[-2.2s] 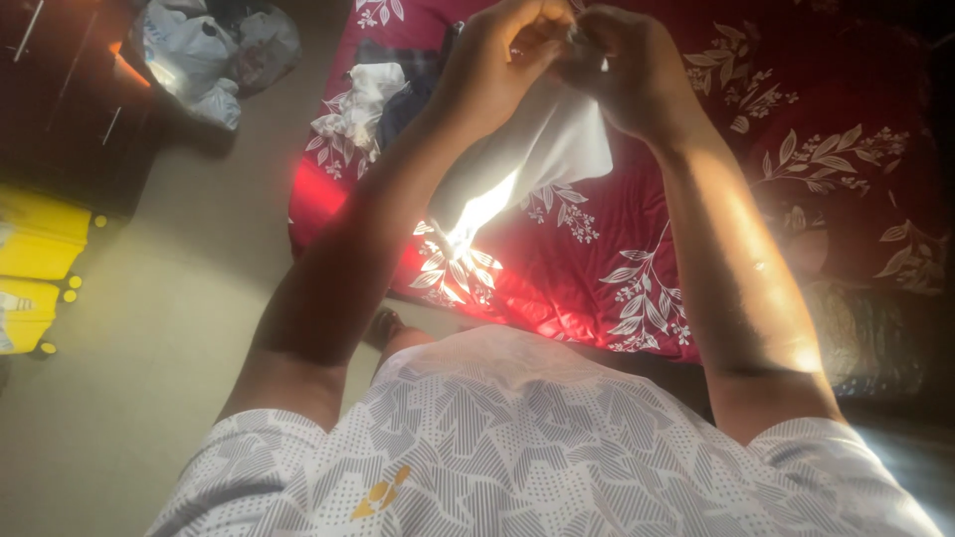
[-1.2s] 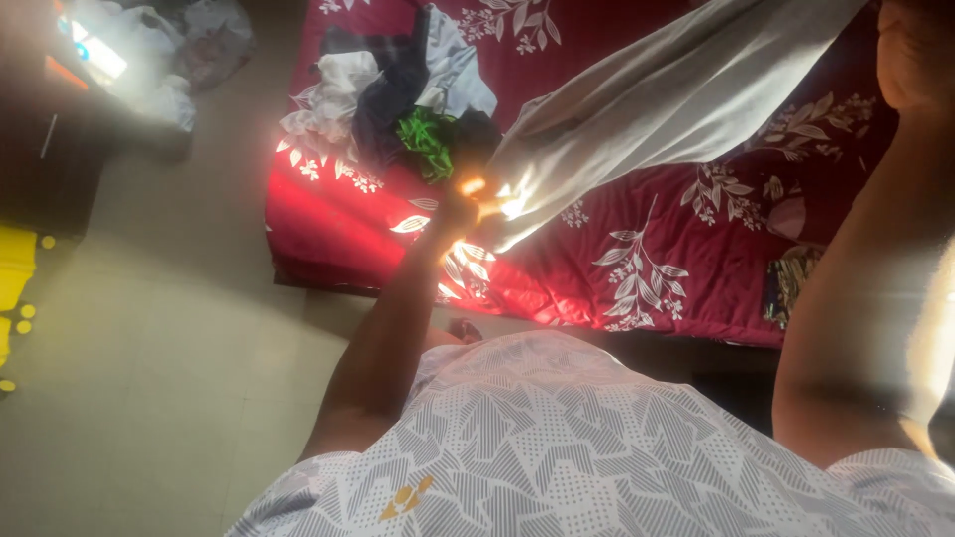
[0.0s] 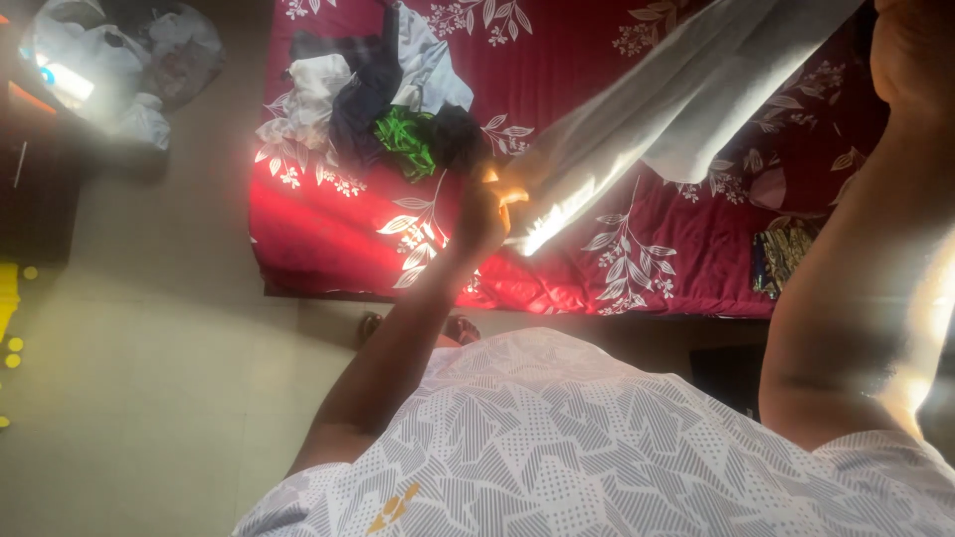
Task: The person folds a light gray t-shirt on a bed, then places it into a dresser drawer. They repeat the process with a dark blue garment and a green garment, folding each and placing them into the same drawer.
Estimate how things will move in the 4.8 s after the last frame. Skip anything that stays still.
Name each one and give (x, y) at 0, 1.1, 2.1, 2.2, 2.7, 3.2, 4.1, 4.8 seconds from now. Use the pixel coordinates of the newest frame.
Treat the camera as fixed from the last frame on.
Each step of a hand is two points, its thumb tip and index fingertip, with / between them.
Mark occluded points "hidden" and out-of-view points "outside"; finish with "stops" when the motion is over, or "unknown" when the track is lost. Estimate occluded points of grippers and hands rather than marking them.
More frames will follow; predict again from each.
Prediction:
light gray t-shirt: (671, 104) (630, 120) (560, 135) (575, 134) (557, 158) (598, 196) (577, 117) (516, 150)
left hand: (501, 197)/(521, 191) (414, 94)/(414, 83) (362, 88)/(360, 72) (370, 99)/(368, 83) (392, 134)/(390, 122) (457, 152)/(458, 146) (498, 161)/(494, 157) (502, 162)/(495, 167)
right hand: (864, 14)/(863, 9) (866, 53)/(854, 52) (742, 88)/(730, 88) (752, 83)/(736, 81) (713, 136)/(704, 127) (741, 195)/(736, 186) (634, 83)/(639, 71) (538, 190)/(533, 192)

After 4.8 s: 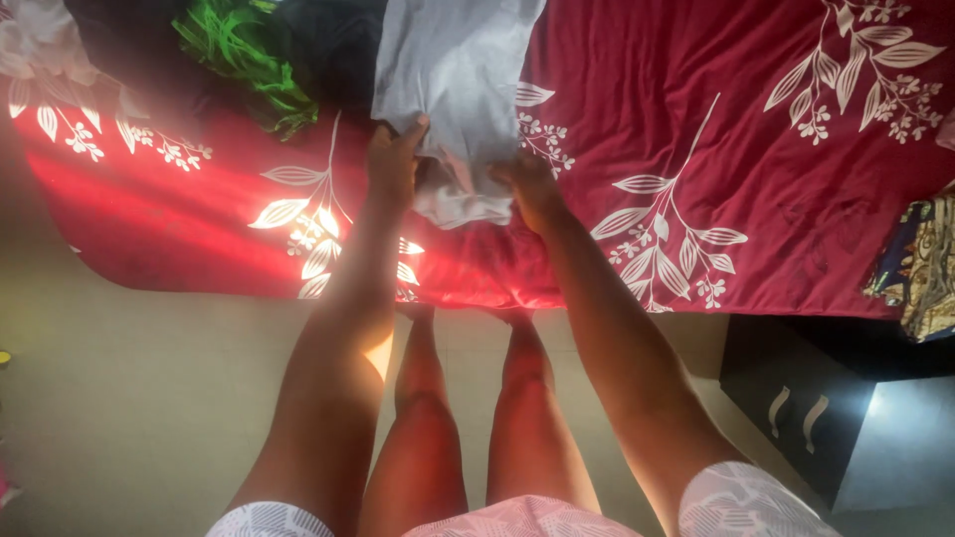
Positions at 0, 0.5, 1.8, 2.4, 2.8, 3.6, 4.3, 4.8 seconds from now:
light gray t-shirt: (455, 82) (492, 139) (506, 134) (498, 110) (507, 149) (496, 147) (494, 187) (497, 192)
left hand: (425, 118)/(419, 118) (460, 198)/(442, 193) unknown
right hand: (498, 167)/(492, 162) (537, 250)/(551, 241) (539, 180)/(554, 175) (536, 181)/(554, 172) (535, 180)/(553, 171) (535, 232)/(552, 220) (534, 285)/(530, 274) (545, 291)/(538, 269)

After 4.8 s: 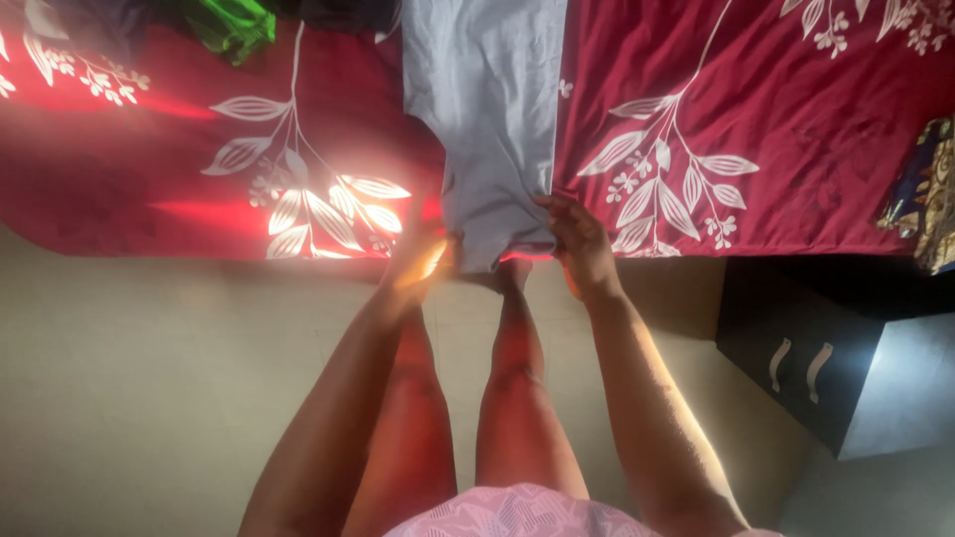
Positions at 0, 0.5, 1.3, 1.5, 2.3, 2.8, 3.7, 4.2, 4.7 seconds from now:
light gray t-shirt: (489, 112) (490, 145) (494, 147) (495, 152) (494, 152) (488, 140) (490, 68) outside outside
left hand: (453, 239)/(438, 194) (455, 268)/(452, 249) (445, 228)/(451, 219) (483, 233)/(461, 219) (481, 258)/(473, 245) (454, 257)/(453, 254) outside/(432, 9) outside outside
right hand: (548, 224)/(538, 202) (541, 252)/(548, 236) (552, 241)/(554, 233) (570, 236)/(574, 230) (519, 263)/(518, 252) (525, 252)/(523, 242) (565, 7)/(567, 5) outside unknown

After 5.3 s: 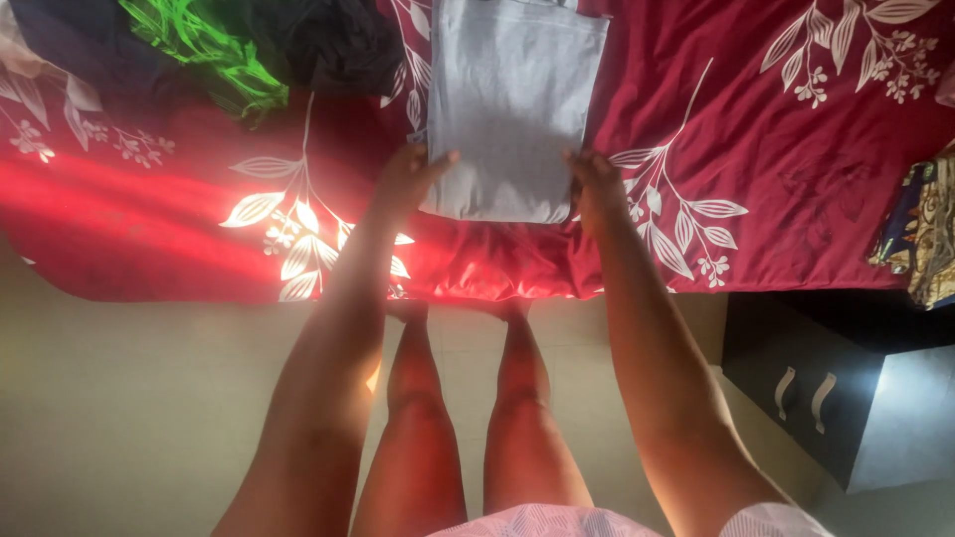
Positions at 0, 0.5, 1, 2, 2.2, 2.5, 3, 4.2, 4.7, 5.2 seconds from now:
light gray t-shirt: (510, 112) (511, 109) (499, 99) (497, 109) (497, 113) (497, 120) (495, 125) (495, 130) (502, 123) (497, 114)
left hand: (454, 161)/(439, 160) (466, 52)/(460, 55) (447, 14)/outside (429, 181)/(415, 174) (416, 179)/(405, 176) (430, 180)/(418, 183) (429, 179)/(413, 182) (429, 180)/(432, 178) (445, 63)/(422, 61) (439, 44)/(400, 16)
right hand: (569, 154)/(569, 165) (582, 57)/(581, 52) (580, 25)/(587, 17) (540, 191)/(546, 194) (558, 192)/(561, 191) (547, 186)/(549, 178) (557, 183)/(568, 179) (547, 166)/(539, 163) (584, 73)/(587, 76) (569, 68)/(574, 91)

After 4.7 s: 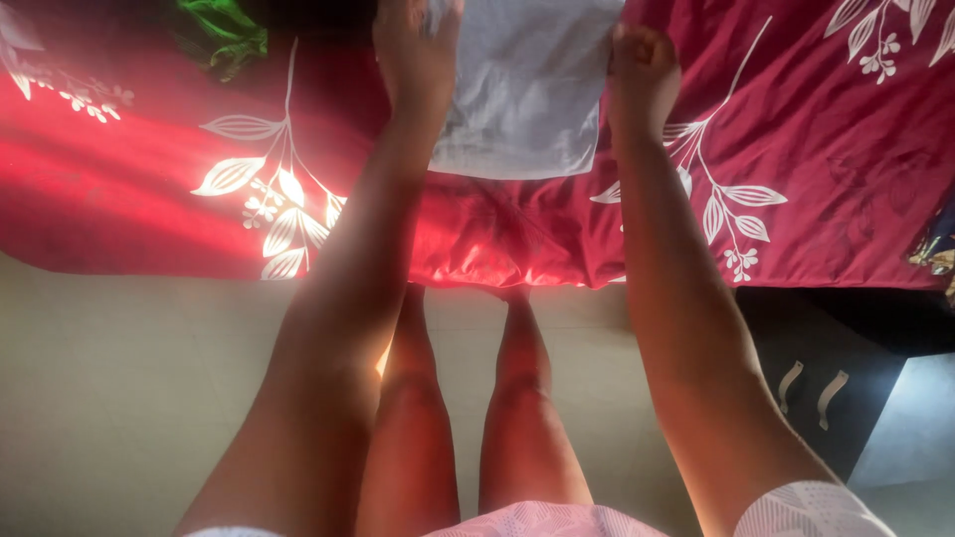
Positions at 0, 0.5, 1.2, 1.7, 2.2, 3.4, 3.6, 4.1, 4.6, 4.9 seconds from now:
light gray t-shirt: (522, 87) (517, 75) (520, 73) (530, 69) outside (530, 73) (530, 73) (529, 78) (526, 69) (529, 65)
left hand: (459, 7)/(432, 4) outside (453, 58)/(442, 63) (494, 48)/(498, 35) outside (458, 114)/(431, 98) (444, 124)/(426, 116) (457, 60)/(422, 22) outside (464, 21)/outside
right hand: (623, 29)/(626, 33) (605, 22)/(608, 51) (590, 47)/(584, 33) (612, 34)/(599, 16) outside (598, 98)/(594, 99) (601, 93)/(597, 91) (622, 78)/(637, 75) (636, 26)/(647, 21) (608, 45)/(655, 24)

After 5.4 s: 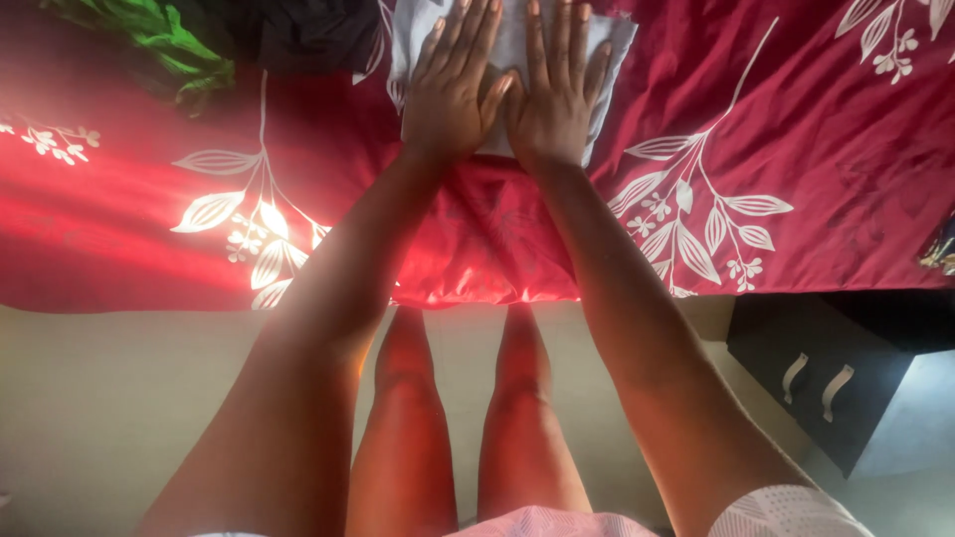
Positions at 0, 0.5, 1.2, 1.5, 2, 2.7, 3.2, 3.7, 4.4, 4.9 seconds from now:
light gray t-shirt: (507, 72) (512, 92) (448, 343) outside outside hidden outside outside outside outside
left hand: (510, 77)/(495, 5) (445, 50)/(448, 16) (325, 467)/(271, 438) unknown
right hand: (515, 76)/(535, 11) (563, 74)/(586, 24) (597, 250)/(602, 194) outside unknown

